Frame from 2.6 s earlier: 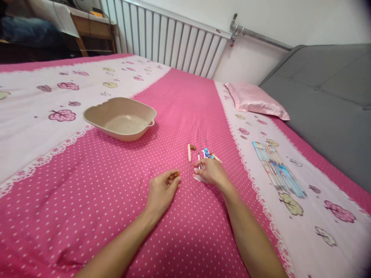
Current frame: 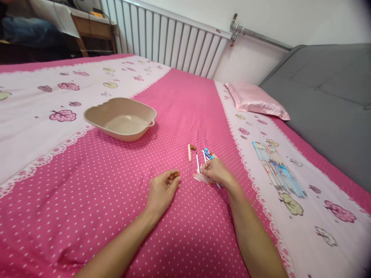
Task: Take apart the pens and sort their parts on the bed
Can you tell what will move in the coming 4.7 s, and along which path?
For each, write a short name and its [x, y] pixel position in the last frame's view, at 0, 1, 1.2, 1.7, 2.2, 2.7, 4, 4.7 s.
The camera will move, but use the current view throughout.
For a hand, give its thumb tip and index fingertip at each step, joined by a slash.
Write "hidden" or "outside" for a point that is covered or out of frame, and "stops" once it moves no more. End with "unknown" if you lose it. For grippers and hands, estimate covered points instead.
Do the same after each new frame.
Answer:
bunch of small white pen parts: hidden hidden hidden [207, 156] hidden hidden [207, 165] hidden
small brown pen caps: [174, 175] [174, 176] [174, 176] [174, 175] [174, 175] [174, 176] [174, 174] [163, 179]
left hand: [181, 177]/[180, 172] [180, 177]/[179, 172] [180, 177]/[179, 172] [180, 177]/[179, 172] [180, 177]/[179, 172] [180, 177]/[179, 173] [181, 177]/[180, 172] [172, 182]/[171, 175]
right hand: [203, 172]/[206, 176] [202, 171]/[202, 165] [200, 170]/[203, 170] [204, 154]/[204, 158] [203, 155]/[204, 162] [197, 162]/[194, 167] [205, 159]/[204, 164] [197, 185]/[193, 179]

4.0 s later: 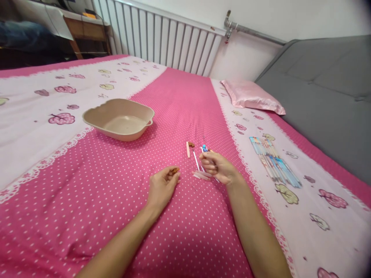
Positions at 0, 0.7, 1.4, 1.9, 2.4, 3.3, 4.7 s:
bunch of small white pen parts: [204, 160] hidden hidden hidden hidden [140, 121] [125, 122]
small brown pen caps: [173, 171] [163, 176] [165, 175] [164, 173] [160, 173] hidden [192, 121]
left hand: [180, 173]/[179, 169] [171, 177]/[170, 172] [174, 176]/[174, 170] [173, 175]/[172, 170] [170, 174]/[170, 169] [147, 159]/[147, 156] [199, 125]/[195, 122]
right hand: [202, 154]/[201, 160] [196, 180]/[192, 175] [194, 177]/[195, 171] unknown

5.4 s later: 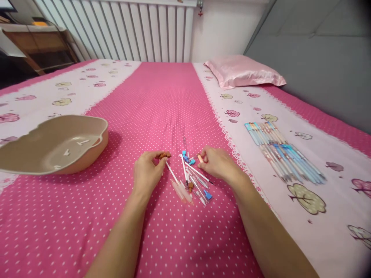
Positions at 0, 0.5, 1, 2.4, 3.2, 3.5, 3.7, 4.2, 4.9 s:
peach lower pen barrel: [161, 164] [162, 164] [156, 161] [177, 161] [170, 155] [171, 155] [172, 155] [181, 164] [182, 165]
peach upper pen barrel with brown end: [201, 161] [201, 161] [201, 161] [201, 161] [201, 161] [202, 161] [203, 159] [204, 132] [200, 134]
white inner pen tube: [199, 173] [193, 171] [205, 138] [184, 149] [172, 140] [173, 140] [174, 141] [188, 152] [190, 151]
small brown pen caps: [162, 155] [174, 162] [174, 162] hidden hidden hidden hidden hidden hidden
left hand: [166, 157]/[167, 154] [166, 156]/[158, 154] [161, 154]/[160, 160] [182, 161]/[184, 156] [175, 154]/[173, 151] [175, 154]/[173, 151] [176, 155]/[173, 151] [186, 162]/[187, 160] [186, 164]/[188, 161]
right hand: [201, 164]/[202, 160] [205, 174]/[202, 175] [201, 143]/[203, 146] [186, 151]/[185, 130] [201, 175]/[199, 174] [201, 159]/[206, 156] [203, 162]/[205, 158] [199, 134]/[200, 127] [195, 137]/[196, 129]

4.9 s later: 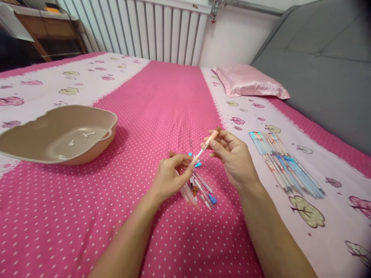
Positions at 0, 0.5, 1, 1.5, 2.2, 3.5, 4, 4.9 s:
peach upper pen barrel with brown end: [212, 137] [211, 138] [203, 144] [203, 143] [193, 163] [200, 143] [203, 146] [200, 144]
right hand: [210, 140]/[210, 133] [209, 141]/[208, 134] [201, 148]/[202, 139] [200, 151]/[200, 140] [193, 162]/[189, 153] [199, 156]/[195, 134] [195, 158]/[197, 139] [200, 153]/[194, 135]

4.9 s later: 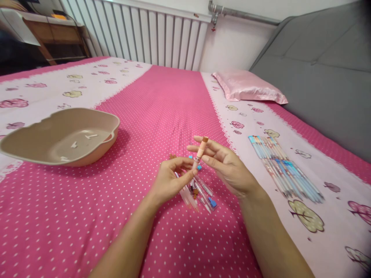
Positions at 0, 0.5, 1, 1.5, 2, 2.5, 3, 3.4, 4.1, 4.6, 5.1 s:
peach lower pen barrel: [194, 169] [194, 168] [195, 177] [197, 178] [193, 180] [191, 179] [174, 168] [171, 167] [165, 162] hidden hidden
peach upper pen barrel with brown end: [202, 148] [203, 147] [201, 148] [200, 149] [199, 151] [197, 152] [173, 139] [175, 142] [170, 146] [173, 147] [175, 147]
left hand: [199, 171]/[198, 166] [199, 171]/[200, 166] [198, 171]/[207, 174] [202, 175]/[202, 176] [203, 178]/[194, 177] [202, 179]/[191, 174] [176, 155]/[179, 150] [172, 160]/[180, 157] [168, 157]/[177, 159] [173, 152]/[180, 159] [174, 152]/[181, 160]
right hand: [201, 156]/[196, 138] [199, 158]/[196, 142] [200, 159]/[191, 143] [198, 162]/[192, 148] [194, 165]/[191, 151] [190, 164]/[190, 150] [205, 158]/[200, 151] [203, 164]/[199, 163] [202, 161]/[199, 163] [202, 163]/[200, 162] [196, 164]/[192, 163]

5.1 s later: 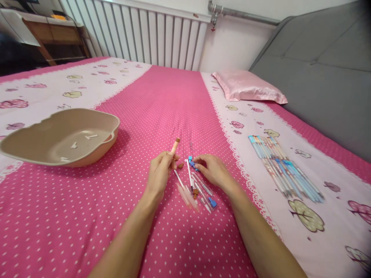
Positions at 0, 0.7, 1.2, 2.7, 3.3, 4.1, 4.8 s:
peach upper pen barrel with brown end: [174, 148] [178, 151] [177, 149] [187, 159] [184, 162] [177, 155] [185, 160]
short white pen plunger: [193, 160] [187, 161] [188, 161] hidden hidden [188, 165] [200, 152]
left hand: [174, 152]/[181, 160] [189, 165]/[188, 160] [191, 162]/[190, 163] [193, 167]/[193, 169] [188, 167]/[189, 169] [193, 161]/[195, 163] [191, 166]/[192, 166]
right hand: [196, 164]/[192, 163] [192, 164]/[192, 160] [189, 164]/[191, 161] [200, 154]/[196, 147] [198, 156]/[193, 151] [190, 163]/[191, 157] [206, 153]/[205, 148]

